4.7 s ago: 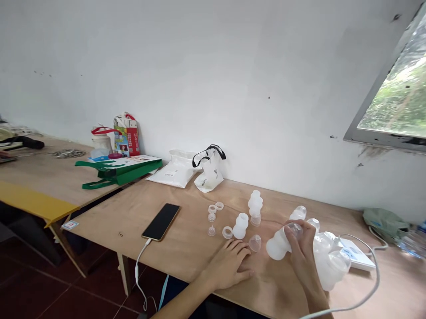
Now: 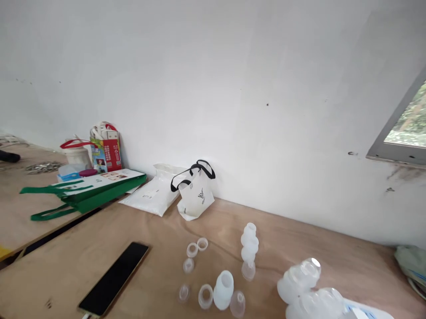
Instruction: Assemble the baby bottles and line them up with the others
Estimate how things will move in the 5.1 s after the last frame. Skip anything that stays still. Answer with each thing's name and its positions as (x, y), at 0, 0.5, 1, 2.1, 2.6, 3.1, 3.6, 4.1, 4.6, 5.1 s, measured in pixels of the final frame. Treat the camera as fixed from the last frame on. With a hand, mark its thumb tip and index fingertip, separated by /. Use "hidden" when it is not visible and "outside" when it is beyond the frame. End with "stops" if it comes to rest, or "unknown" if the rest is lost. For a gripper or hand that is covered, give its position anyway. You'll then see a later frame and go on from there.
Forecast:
white screw collar ring: (206, 296) (206, 296) (206, 296) (203, 299) (191, 308) outside (191, 313) outside outside outside
clear silicone nipple: (184, 292) (184, 292) (184, 292) hidden hidden outside outside outside stops

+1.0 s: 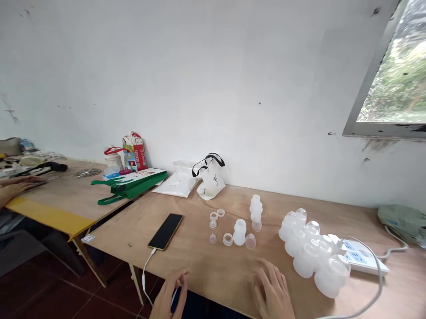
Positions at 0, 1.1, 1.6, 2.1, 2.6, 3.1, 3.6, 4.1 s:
white screw collar ring: (228, 239) (227, 241) (220, 242) (224, 245) (221, 241) (226, 254) stops
clear silicone nipple: (212, 238) hidden hidden (230, 254) (233, 248) (231, 252) stops
left hand: (188, 280)/(192, 267) (222, 250)/(230, 243) (220, 238)/(220, 249) (220, 237)/(222, 247) (220, 238)/(223, 246) (228, 245)/(229, 252) (229, 249)/(232, 241) (230, 248)/(228, 249)
right hand: (260, 280)/(252, 273) (232, 266)/(225, 266) (233, 265)/(223, 255) (230, 253)/(229, 245) (233, 249)/(235, 248) (233, 251)/(232, 257) (234, 252)/(229, 249) (233, 253)/(230, 255)

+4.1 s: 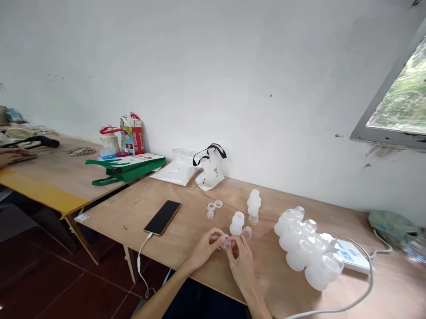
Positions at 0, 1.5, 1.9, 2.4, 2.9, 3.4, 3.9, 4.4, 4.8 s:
white screw collar ring: (224, 243) (227, 251) (229, 249) (225, 245) (224, 246) (222, 238) (217, 220) stops
clear silicone nipple: (226, 245) hidden hidden (225, 245) (224, 245) (222, 237) (217, 219) stops
left hand: (228, 239)/(225, 239) (226, 245)/(226, 254) (228, 246)/(231, 252) (226, 242)/(229, 241) (228, 245)/(231, 245) (225, 239)/(226, 231) (223, 236)/(213, 215) (230, 253)/(227, 224) (222, 238)/(213, 213)
right hand: (230, 244)/(226, 245) (228, 246)/(227, 251) (228, 246)/(228, 250) (227, 243)/(223, 243) (227, 244)/(225, 249) (227, 244)/(223, 232) (241, 237)/(240, 224) (233, 241)/(237, 220) (231, 243)/(240, 220)

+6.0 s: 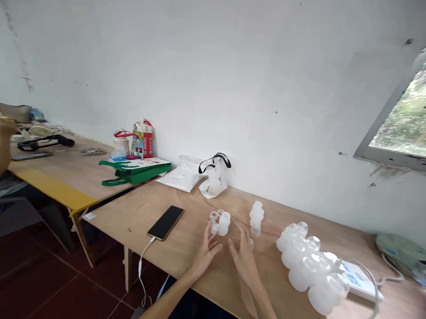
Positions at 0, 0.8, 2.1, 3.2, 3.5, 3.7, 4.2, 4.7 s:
frosted baby bottle body: (224, 224) (224, 252) (223, 250) (228, 255) (229, 257) (229, 257) (230, 259) (231, 260)
white screw collar ring: (215, 228) (224, 242) (226, 240) (237, 251) (240, 253) (240, 253) (240, 256) (242, 258)
clear silicone nipple: (220, 231) (222, 237) (227, 237) (241, 250) (243, 253) (243, 253) (244, 256) (246, 258)
left hand: (222, 244)/(212, 222) (221, 245)/(225, 235) (227, 253)/(236, 248) (236, 261)/(234, 247) (237, 264)/(236, 250) (237, 265)/(236, 250) (237, 267)/(236, 250) (238, 271)/(237, 252)
right hand: (231, 239)/(235, 224) (219, 260)/(217, 249) (239, 253)/(236, 234) (244, 250)/(240, 249) (246, 256)/(241, 252) (246, 256)/(241, 251) (244, 254)/(243, 258) (245, 257)/(244, 257)

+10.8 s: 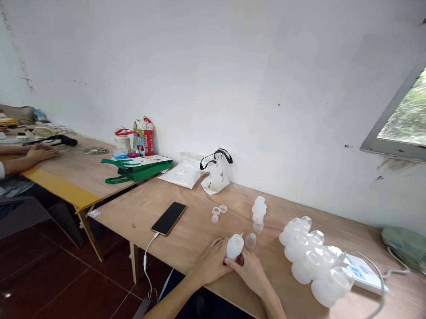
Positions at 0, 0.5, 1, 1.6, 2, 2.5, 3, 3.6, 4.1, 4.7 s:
frosted baby bottle body: (233, 250) (233, 249) (233, 249) (233, 249) (233, 248) (233, 248) (226, 243) (230, 247) (232, 251) (233, 252)
white screw collar ring: (237, 242) (237, 242) (236, 242) (237, 242) (239, 242) (242, 241) (230, 235) (237, 240) (242, 245) (242, 248)
clear silicone nipple: (240, 237) (239, 238) (239, 237) (239, 240) (242, 239) (246, 238) (234, 231) (242, 237) (247, 244) (246, 247)
right hand: (229, 259)/(232, 259) (229, 258)/(232, 256) (229, 258)/(232, 256) (230, 256)/(232, 251) (245, 241)/(243, 233) (249, 239)/(247, 240) (259, 238)/(257, 228) (249, 245)/(246, 242) (252, 243)/(250, 236) (244, 247)/(242, 242)

